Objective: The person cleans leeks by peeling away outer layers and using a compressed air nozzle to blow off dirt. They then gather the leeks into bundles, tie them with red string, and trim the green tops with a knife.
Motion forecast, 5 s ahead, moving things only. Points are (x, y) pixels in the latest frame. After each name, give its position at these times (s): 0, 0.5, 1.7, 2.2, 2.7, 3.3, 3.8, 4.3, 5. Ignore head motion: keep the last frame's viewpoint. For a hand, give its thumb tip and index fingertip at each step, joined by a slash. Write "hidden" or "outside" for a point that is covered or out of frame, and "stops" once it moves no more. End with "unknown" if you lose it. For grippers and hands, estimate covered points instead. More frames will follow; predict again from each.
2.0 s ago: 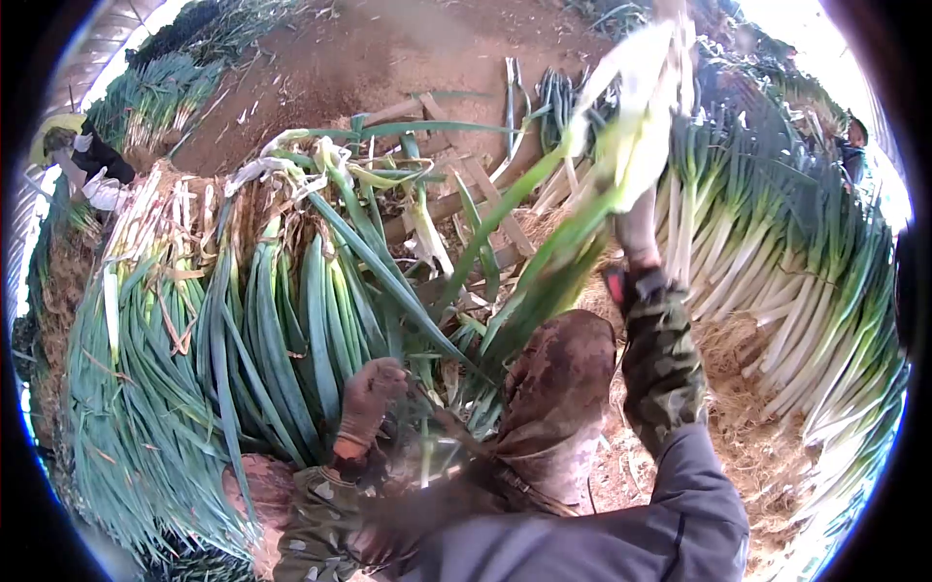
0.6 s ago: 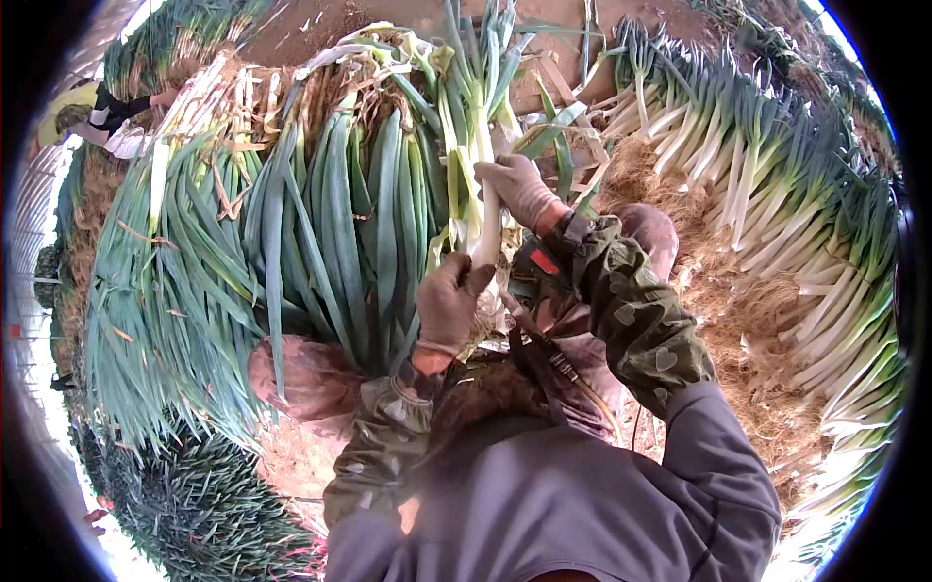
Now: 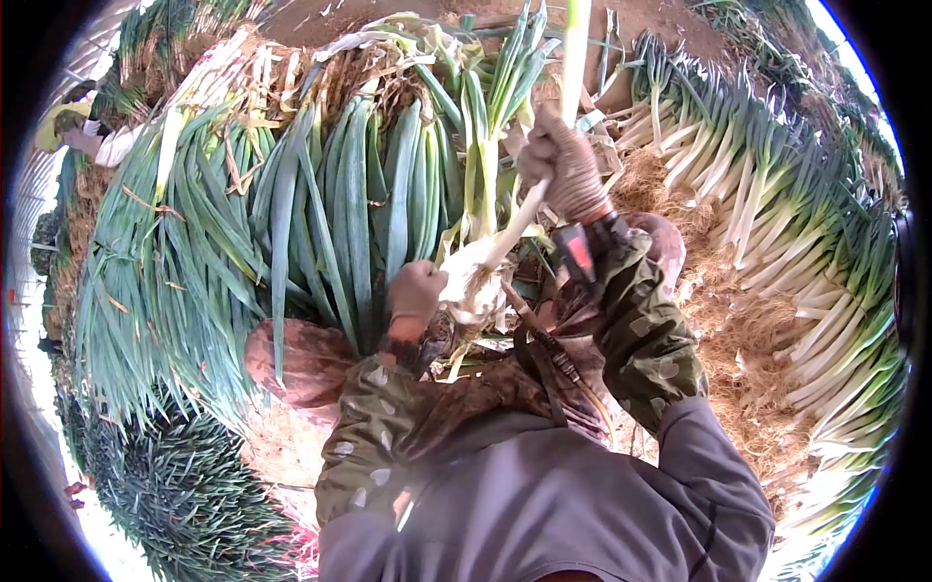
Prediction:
pair of white-stalked leeks: (539, 189) (543, 184) (536, 166) (527, 175) (562, 168) (583, 155) (578, 146) (615, 144) (597, 125)
stripped yellow-green leek leaves: hidden hidden hidden hidden (495, 182) (495, 182) (463, 215) (430, 251) hidden
left hand: (444, 270)/(432, 281) (530, 255)/(522, 250) (491, 252)/(476, 237) (486, 257)/(481, 240) (467, 300)/(459, 277) (523, 265)/(535, 250) (451, 270)/(463, 264) (394, 225)/(375, 236) (580, 87)/(575, 80)
right hand: (544, 109)/(544, 135) (538, 107)/(538, 131) (547, 135)/(538, 140) (523, 140)/(515, 144) (577, 116)/(568, 110) (590, 120)/(572, 116) (585, 97)/(582, 100) (628, 88)/(621, 88) (603, 79)/(578, 93)

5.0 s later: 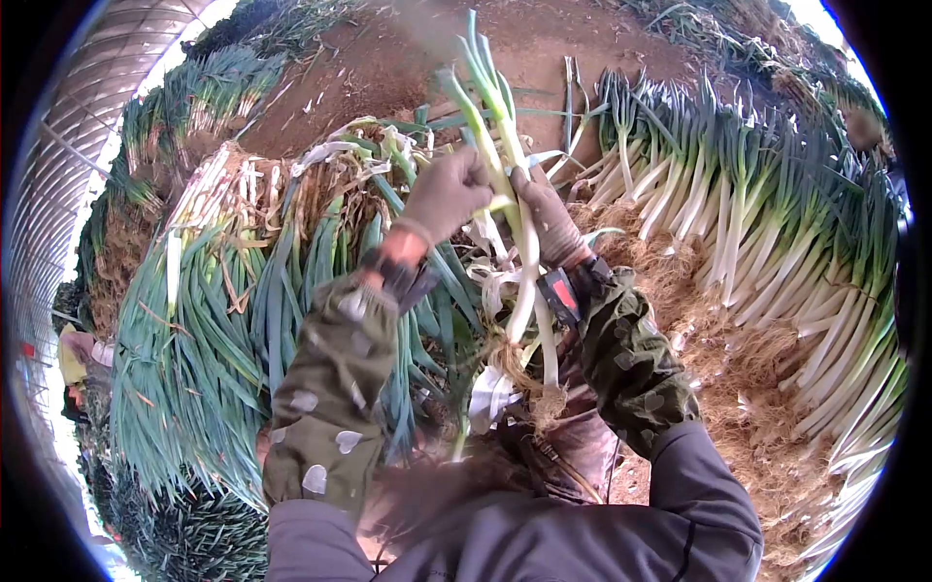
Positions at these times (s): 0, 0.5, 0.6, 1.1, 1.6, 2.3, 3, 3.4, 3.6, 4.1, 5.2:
compressed air nozzle gun: (542, 445) (542, 445) (542, 445) (542, 445) (542, 445) (542, 445) (542, 445) (542, 445) (542, 445) (542, 445) (526, 400)
pair of white-stalked leeks: (523, 221) (580, 199) (581, 203) (548, 219) (478, 255) (440, 313) (763, 225) (753, 234) (737, 234) hidden hidden
bunch of leek skins and leaves: hidden hidden hidden hidden hidden (561, 320) (561, 320) (561, 320) (541, 316) (521, 296) (500, 332)
left hand: (488, 194)/(482, 189) (399, 456)/(405, 452) (394, 449)/(399, 446) (520, 368)/(522, 357) (490, 380)/(482, 360) (356, 245)/(395, 239) (608, 274)/(581, 231) (525, 366)/(498, 335) (529, 378)/(513, 354) (490, 342)/(500, 335) (482, 333)/(460, 312)
right hand: (514, 175)/(496, 194) (580, 140)/(571, 137) (589, 148)/(579, 145) (544, 154)/(536, 153) (453, 225)/(456, 235) (432, 345)/(442, 322) (738, 254)/(744, 254) (727, 279)/(742, 287) (723, 275)/(753, 277) (658, 227)/(663, 210) (536, 430)/(532, 398)

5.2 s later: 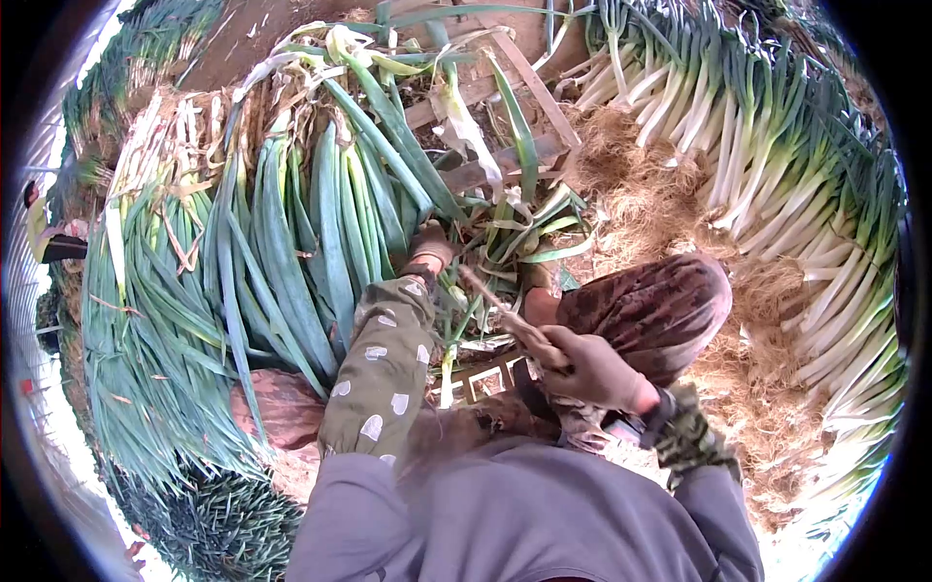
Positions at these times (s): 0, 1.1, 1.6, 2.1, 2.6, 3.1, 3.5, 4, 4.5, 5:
compressed air nozzle gun: (527, 335) (627, 196) (627, 198) (670, 207) (655, 204) (630, 188) (604, 182) (356, 337) (311, 325) (373, 227)
bunch of leek skins and leaves: (488, 250) (528, 218) (514, 226) outside outside hidden hidden hidden hidden hidden
clump of long loose leek leaves: (349, 84) (349, 84) (349, 84) (375, 83) (399, 82) outside outside stops
left hand: (463, 247)/(436, 225) (541, 256)/(514, 230) (517, 255)/(511, 256) (412, 77)/(412, 67) (465, 98)/(386, 101) (435, 8)/(414, 6) (430, 46)/(380, 37) (362, 324)/(360, 316) (303, 308)/(304, 301) (366, 197)/(329, 172)
right hand: (545, 375)/(538, 336) (612, 229)/(618, 200) (618, 241)/(628, 199) (662, 252)/(668, 218) (657, 252)/(661, 226) (633, 233)/(633, 197) (609, 227)/(610, 205) (395, 375)/(380, 335) (375, 377)/(357, 317) (401, 289)/(402, 234)

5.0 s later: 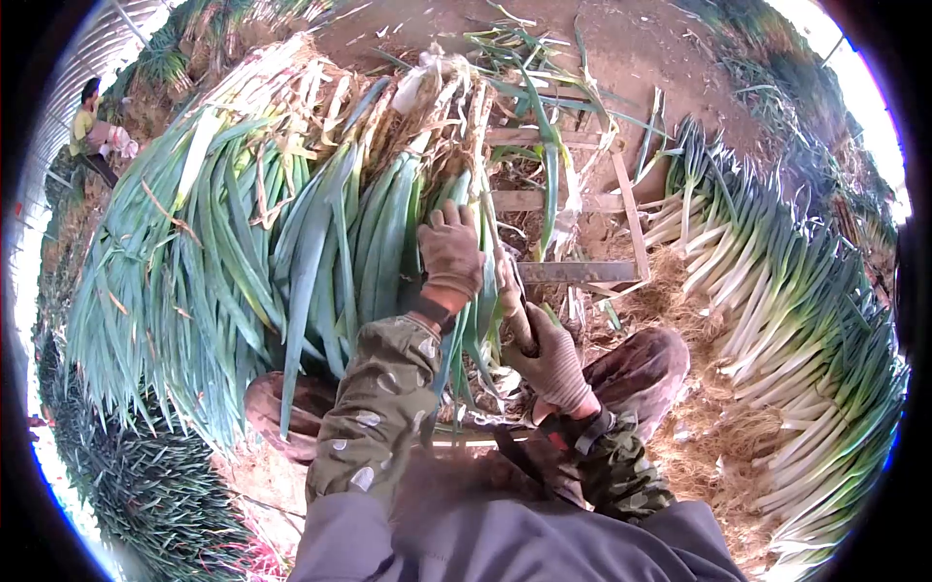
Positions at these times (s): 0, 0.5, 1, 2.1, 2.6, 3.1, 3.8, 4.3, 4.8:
compressed air nozzle gun: (508, 288) (542, 282) (534, 351) (514, 296) (507, 217) (515, 220) (560, 225) (515, 295) (533, 316)
small bunch of leafy leeks: (475, 204) (500, 217) (498, 271) (492, 253) (494, 251) (506, 249) (612, 297) (603, 318) (603, 318)
pair of leafy leeks: hidden (450, 205) (450, 205) (450, 205) (450, 205) (450, 205) (450, 205) (455, 207) (491, 238)
left hand: (483, 254)/(464, 217) (513, 263)/(492, 230) (515, 320)/(476, 262) (492, 292)/(478, 271) (492, 294)/(482, 278) (518, 303)/(513, 282) (575, 338)/(565, 322) (460, 237)/(436, 218) (508, 322)/(508, 311)
right hand: (505, 348)/(522, 303) (537, 332)/(550, 296) (545, 400)/(559, 346) (523, 321)/(536, 298) (509, 229)/(526, 224) (514, 249)/(523, 229) (547, 260)/(557, 242) (515, 338)/(524, 297) (538, 357)/(546, 314)

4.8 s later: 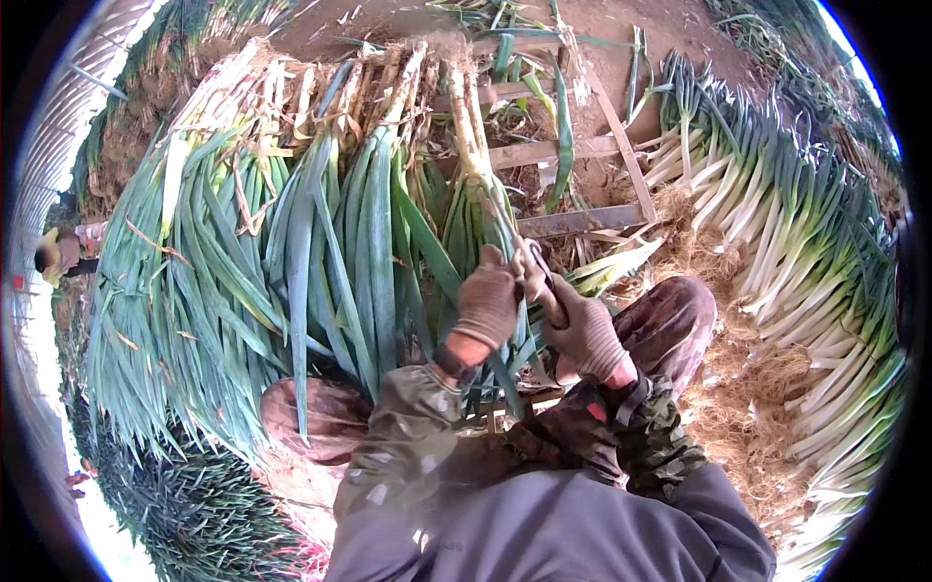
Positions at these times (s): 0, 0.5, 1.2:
left hand: (511, 286)/(510, 274) (482, 252)/(492, 236) (483, 261)/(484, 260)

